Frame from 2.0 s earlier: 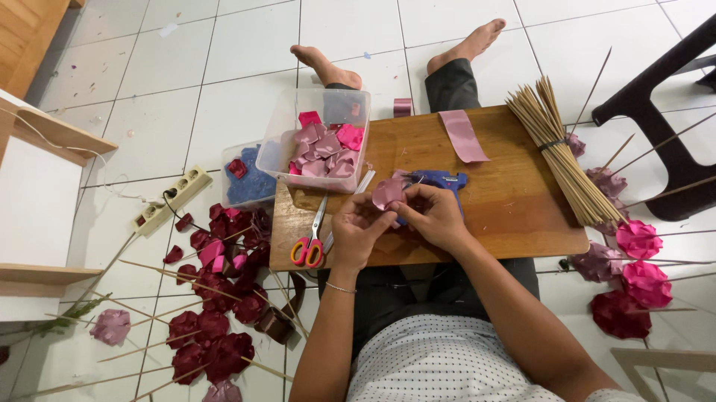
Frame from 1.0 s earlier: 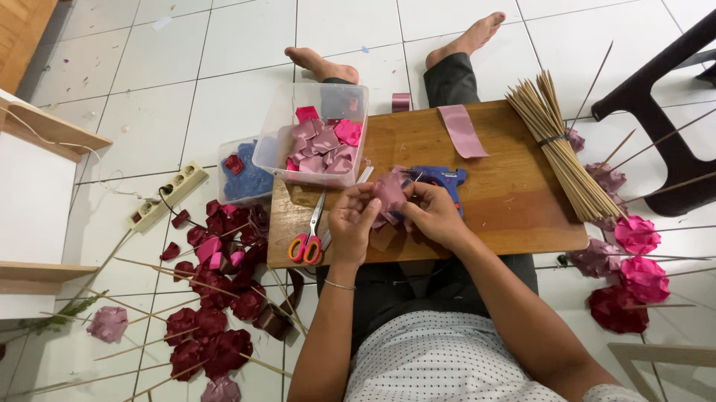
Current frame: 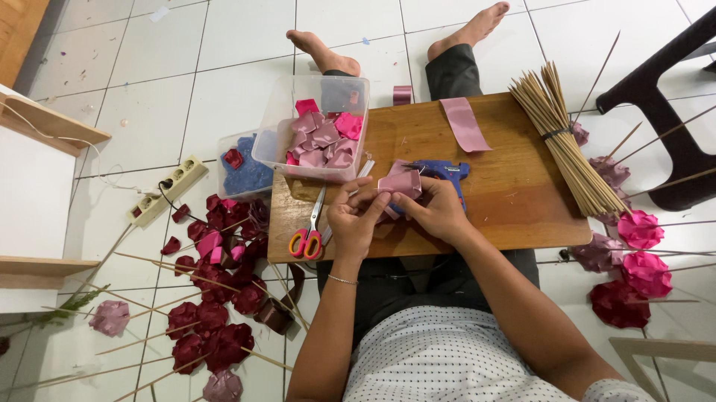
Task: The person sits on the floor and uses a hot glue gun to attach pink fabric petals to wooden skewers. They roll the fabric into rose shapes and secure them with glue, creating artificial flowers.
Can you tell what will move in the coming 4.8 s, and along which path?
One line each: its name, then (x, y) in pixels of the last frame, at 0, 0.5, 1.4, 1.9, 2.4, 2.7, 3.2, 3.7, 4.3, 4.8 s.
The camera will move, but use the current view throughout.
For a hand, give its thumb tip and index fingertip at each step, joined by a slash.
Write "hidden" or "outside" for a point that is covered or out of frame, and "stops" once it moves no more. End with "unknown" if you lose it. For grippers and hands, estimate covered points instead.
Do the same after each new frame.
pink satin petal: (399, 184) (403, 185) (399, 191) (394, 195) (392, 194) (383, 189) (393, 190) (396, 188) (397, 183) (385, 184)
left hand: (391, 195)/(371, 177) (393, 198)/(371, 171) (393, 199)/(370, 179) (388, 197)/(359, 175) (396, 202)/(375, 180) (386, 195)/(363, 179) (397, 197)/(396, 191) (402, 199)/(399, 188) (386, 197)/(370, 177) (379, 198)/(366, 173)
right hand: (392, 194)/(400, 198) (390, 193)/(398, 199) (389, 196)/(393, 201) (393, 203)/(393, 202) (397, 199)/(396, 196) (402, 189)/(418, 185) (400, 186)/(404, 186) (406, 186)/(406, 179) (416, 185)/(418, 181) (446, 200)/(459, 184)

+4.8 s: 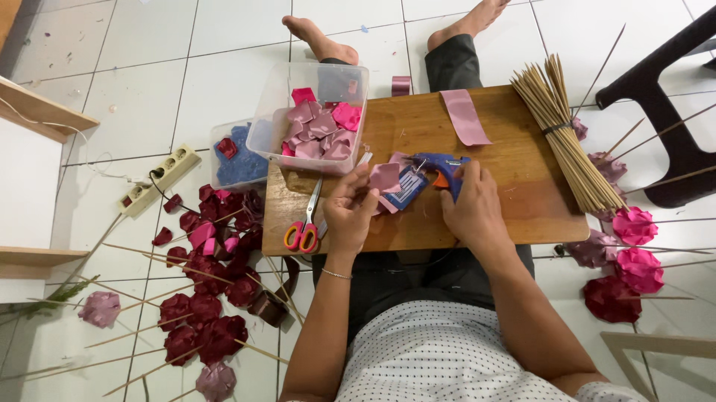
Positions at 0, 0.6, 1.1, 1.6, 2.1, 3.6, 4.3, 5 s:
blue hot glue gun: (447, 169) (458, 174) (424, 203) (430, 195) (440, 191) (474, 178) stops
bundle of wooden skewers: (564, 136) (564, 136) (564, 136) (564, 136) (564, 136) (557, 134) (535, 143) (541, 147)
left hand: (379, 190)/(365, 164) (377, 186)/(366, 167) (374, 184)/(369, 177) (372, 184)/(367, 178) (386, 189)/(382, 181) (378, 186)/(375, 177) stops
right hand: (446, 193)/(460, 178) (460, 183)/(449, 192) (421, 212)/(432, 207) (429, 206)/(444, 209) (432, 198)/(446, 202) (558, 94)/(559, 90) (550, 119)/(559, 113) (648, 233)/(651, 235)

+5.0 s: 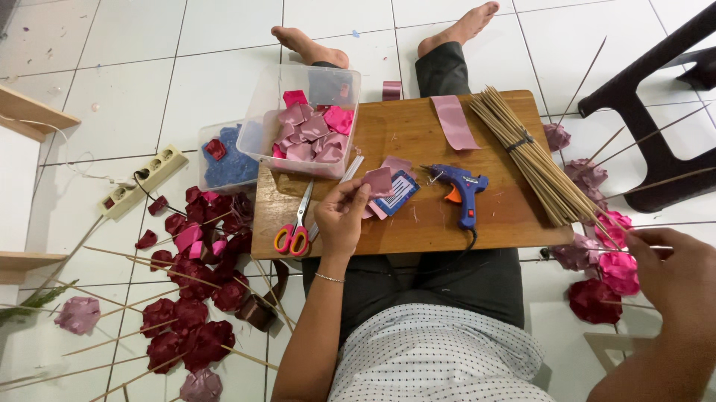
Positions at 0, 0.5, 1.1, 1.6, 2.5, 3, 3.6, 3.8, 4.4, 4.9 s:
pink satin petal: (378, 181) (374, 179) (376, 186) (377, 185) (406, 211) (410, 224) (404, 209) (397, 209) (396, 216) (392, 226)
single wooden skewer: (599, 208) (546, 197) (455, 179) (457, 183) (435, 231) (471, 250) (463, 253) (456, 253) (422, 237) (424, 253)
left hand: (366, 189)/(363, 181) (362, 184)/(359, 179) (364, 186)/(361, 180) (363, 185)/(362, 180) (398, 240)/(381, 215) (408, 247)/(394, 236) (404, 232)/(388, 205) (403, 230)/(387, 202) (403, 231)/(390, 203) (403, 238)/(391, 201)

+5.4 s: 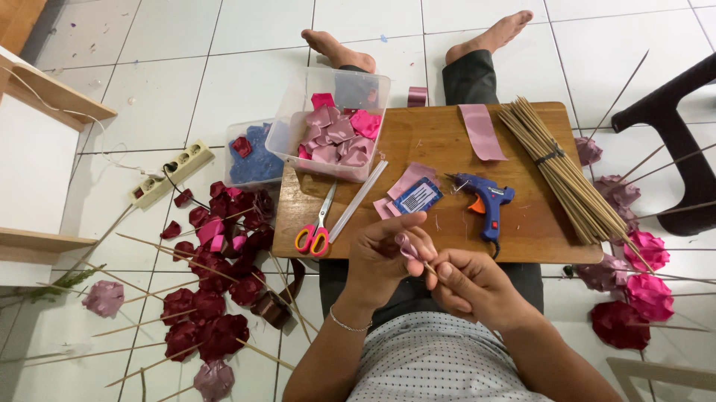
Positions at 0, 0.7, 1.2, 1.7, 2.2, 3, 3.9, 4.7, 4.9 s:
pink satin petal: (407, 247) (397, 169) (441, 132) stops
blue hot glue gun: (488, 195) (488, 195) (488, 195) (488, 195) (488, 195) (487, 183) (452, 234) (473, 214) (465, 221)
single wooden skewer: (447, 285) (426, 220) (424, 206) (429, 192) stops
pink satin petal: hidden hidden hidden (394, 183) (433, 203) (405, 195) (406, 193) (418, 204) (420, 204)
left hand: (421, 267)/(421, 214) (353, 186)/(338, 155) (310, 132)/(311, 120) (380, 185)/(388, 175) (424, 217)/(418, 197) (398, 204)/(391, 187) (400, 201)/(394, 194) (409, 210)/(407, 200) (411, 212)/(411, 202)
right hand: (443, 266)/(430, 283) (439, 232)/(435, 219) (424, 222)/(422, 201) (472, 204)/(444, 191) (442, 212)/(456, 191) (485, 209)/(518, 189) (446, 244)/(457, 243) (465, 224)/(478, 234) (457, 228)/(471, 235)

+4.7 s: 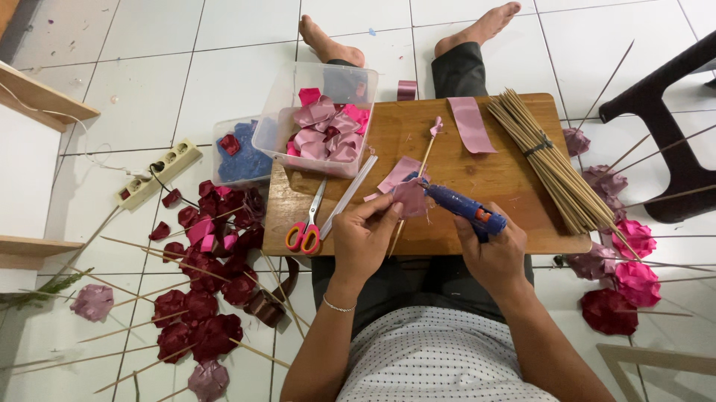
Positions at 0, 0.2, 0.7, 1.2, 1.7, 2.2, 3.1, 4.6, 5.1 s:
pink satin petal: (436, 126) (436, 126) (436, 126) (436, 126) (409, 114) (457, 203) (396, 232) (410, 226) (408, 219)
blue hot glue gun: (464, 208) (456, 215) (495, 187) (489, 188) (483, 189) stops
single wooden skewer: (421, 172) (421, 172) (421, 172) (421, 172) (407, 192) (375, 242) (373, 257) (351, 267) (346, 258)
pink satin petal: (409, 199) (412, 199) (398, 195) (372, 190) (365, 192) (387, 219) (411, 237) (419, 224) (418, 214)
left hand: (401, 205)/(398, 195) (403, 207)/(402, 197) (388, 201)/(384, 187) (360, 205)/(352, 195) (355, 206)/(347, 199) (370, 224)/(367, 225) (387, 220)/(398, 223) (407, 242)/(365, 183) (420, 236)/(378, 197)
right hand: (457, 217)/(470, 227) (450, 222)/(463, 228) (482, 197)/(496, 209) (443, 166)/(452, 155) (408, 130)/(420, 132) (467, 227)/(474, 212) (429, 240)/(434, 240) (430, 243)/(442, 246) (426, 242)/(438, 249)

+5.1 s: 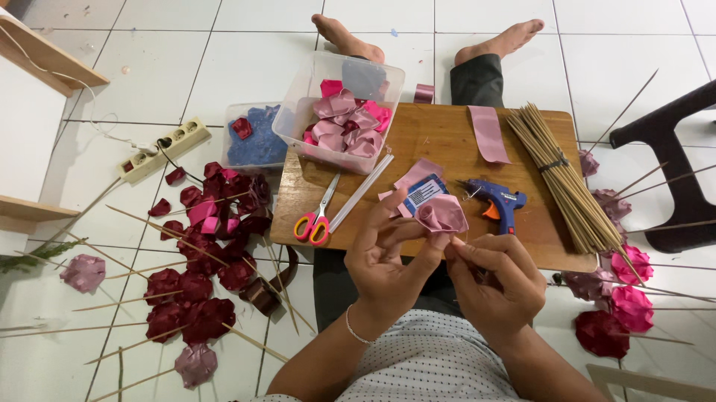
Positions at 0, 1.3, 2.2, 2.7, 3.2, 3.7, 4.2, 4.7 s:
pink satin petal: (440, 218) (426, 219) (436, 274) (443, 327) (452, 303) (449, 287) (433, 331) (434, 345)
pink satin petal: (443, 214) (430, 220) (438, 276) (441, 327) (455, 302) (450, 287) (436, 332) (434, 346)
left hand: (444, 237)/(405, 194) (440, 246)/(408, 188) (457, 294)/(412, 193) (447, 326)/(448, 245) (442, 298)/(442, 229) (462, 303)/(443, 212) (442, 334)/(480, 234) (445, 342)/(482, 263)
right hand: (448, 244)/(460, 252) (442, 244)/(452, 247) (455, 292)/(468, 289) (455, 327)/(467, 316) (455, 304)/(470, 297) (456, 296)/(477, 298) (448, 326)/(458, 328) (447, 336)/(449, 331)

